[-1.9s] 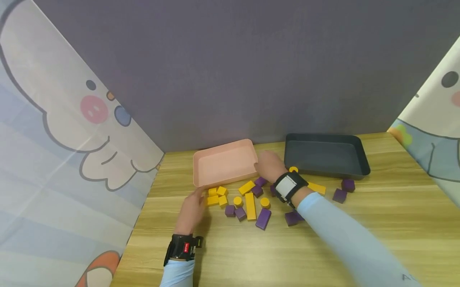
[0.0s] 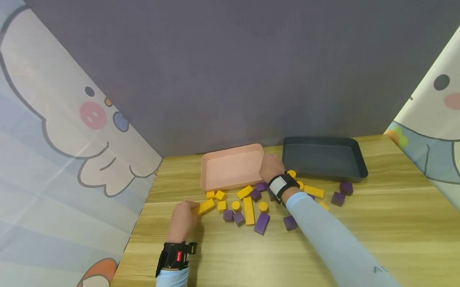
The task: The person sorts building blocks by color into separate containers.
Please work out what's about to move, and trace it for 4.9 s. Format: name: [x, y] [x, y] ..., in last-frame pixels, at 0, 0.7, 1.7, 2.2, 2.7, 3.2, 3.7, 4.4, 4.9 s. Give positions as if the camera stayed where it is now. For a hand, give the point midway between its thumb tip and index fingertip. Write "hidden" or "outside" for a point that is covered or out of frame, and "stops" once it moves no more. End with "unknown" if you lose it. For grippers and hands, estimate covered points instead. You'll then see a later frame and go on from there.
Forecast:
long yellow block: [206, 206] [212, 181] [249, 156] [252, 157] [251, 158] stops
left hand: [194, 215] [205, 187] [242, 165] [245, 164] [242, 166] [234, 154] [224, 168] [212, 198] [213, 199]

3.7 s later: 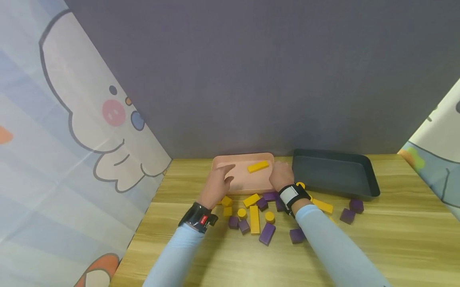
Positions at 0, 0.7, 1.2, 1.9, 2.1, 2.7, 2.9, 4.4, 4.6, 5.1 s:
small yellow block: [217, 199] [217, 199] [218, 201] [216, 206] [216, 206] [221, 171] [230, 161] [243, 167] stops
left hand: [234, 173] [219, 202] [220, 204] [220, 209] [218, 210] [222, 172] [231, 160] [244, 168] [244, 168] [236, 160]

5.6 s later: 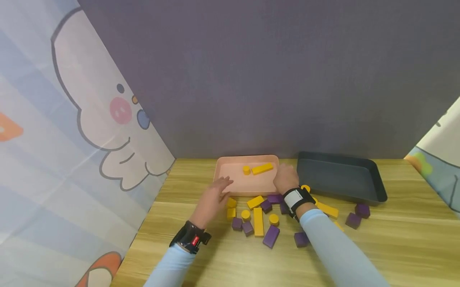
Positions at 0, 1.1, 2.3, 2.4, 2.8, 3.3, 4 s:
yellow cube: [231, 213] hidden [221, 223] [218, 219] [215, 202] [226, 183] [248, 174]
left hand: [230, 190] [232, 225] [220, 228] [219, 224] [219, 205] [229, 186] [251, 177]

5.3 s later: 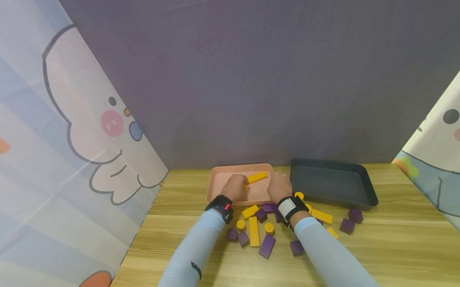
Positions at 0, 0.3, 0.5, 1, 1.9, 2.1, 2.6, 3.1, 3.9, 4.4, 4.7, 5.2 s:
yellow cube: [224, 212] [224, 212] [224, 212] [224, 212] [224, 212] [224, 212] [223, 213] [222, 214] [218, 223] [213, 209] [212, 190] [223, 173]
left hand: [247, 190] [246, 189] [245, 185] [232, 178] [221, 216] [222, 218] [223, 222] [222, 225] [219, 229] [215, 213] [213, 192] [223, 173]

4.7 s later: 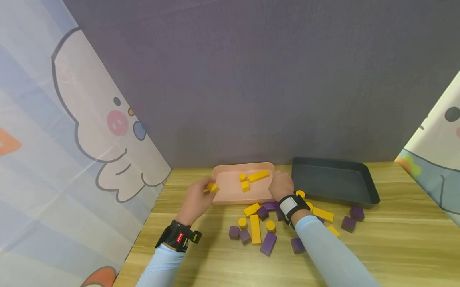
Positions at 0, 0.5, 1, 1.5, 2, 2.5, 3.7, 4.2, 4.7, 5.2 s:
yellow cube: [213, 188] [224, 171] [229, 172] [234, 176] stops
left hand: [215, 190] [225, 172] [229, 173] [231, 176] [232, 179] [231, 181] [241, 186] [248, 211] [250, 223] [250, 231]

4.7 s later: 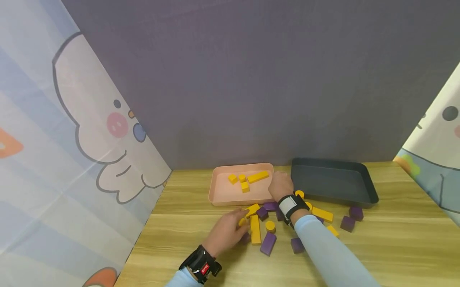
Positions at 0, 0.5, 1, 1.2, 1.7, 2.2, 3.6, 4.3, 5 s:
yellow cylinder: [243, 222] [243, 222] [241, 223] [240, 222] [238, 219] [237, 217] [245, 178] [256, 180] [257, 183]
left hand: [250, 222] [250, 231] [247, 230] [247, 230] [245, 224] [242, 223] [250, 179] [260, 183] [261, 186]

